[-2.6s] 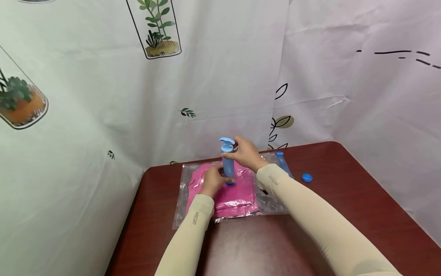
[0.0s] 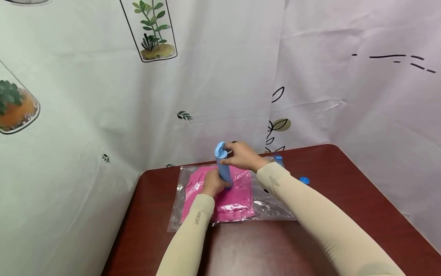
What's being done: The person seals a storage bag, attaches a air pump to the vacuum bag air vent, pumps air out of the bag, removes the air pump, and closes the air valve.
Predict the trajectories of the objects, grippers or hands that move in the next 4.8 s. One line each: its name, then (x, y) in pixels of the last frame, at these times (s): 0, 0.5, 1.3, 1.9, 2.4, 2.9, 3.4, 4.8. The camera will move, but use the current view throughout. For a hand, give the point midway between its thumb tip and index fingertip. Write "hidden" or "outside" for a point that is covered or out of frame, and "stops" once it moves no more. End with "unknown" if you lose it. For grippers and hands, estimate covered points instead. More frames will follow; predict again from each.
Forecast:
left hand: (225, 182) (211, 190) (210, 191) (205, 192) unknown
right hand: (217, 159) (218, 159) (218, 158) (216, 157) (217, 157) (214, 144) (213, 150) (211, 151)

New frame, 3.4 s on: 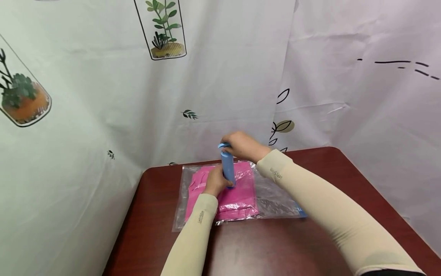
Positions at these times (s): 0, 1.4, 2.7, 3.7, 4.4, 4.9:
right hand: (219, 149) (216, 150) (215, 131) (218, 123) (220, 148) (218, 108)

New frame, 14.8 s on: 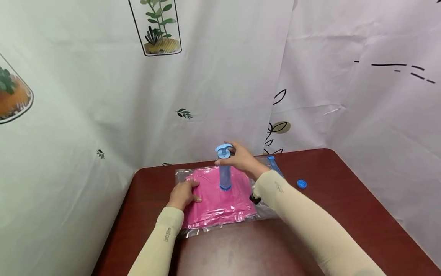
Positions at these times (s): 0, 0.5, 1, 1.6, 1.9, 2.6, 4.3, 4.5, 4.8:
light blue hand air pump: (225, 168) (225, 167) (226, 167) (226, 167) (226, 167) (226, 167) (325, 183) stops
right hand: (217, 152) (219, 158) (217, 156) (217, 152) (219, 156) (219, 159) (323, 173) (304, 173) (300, 186)

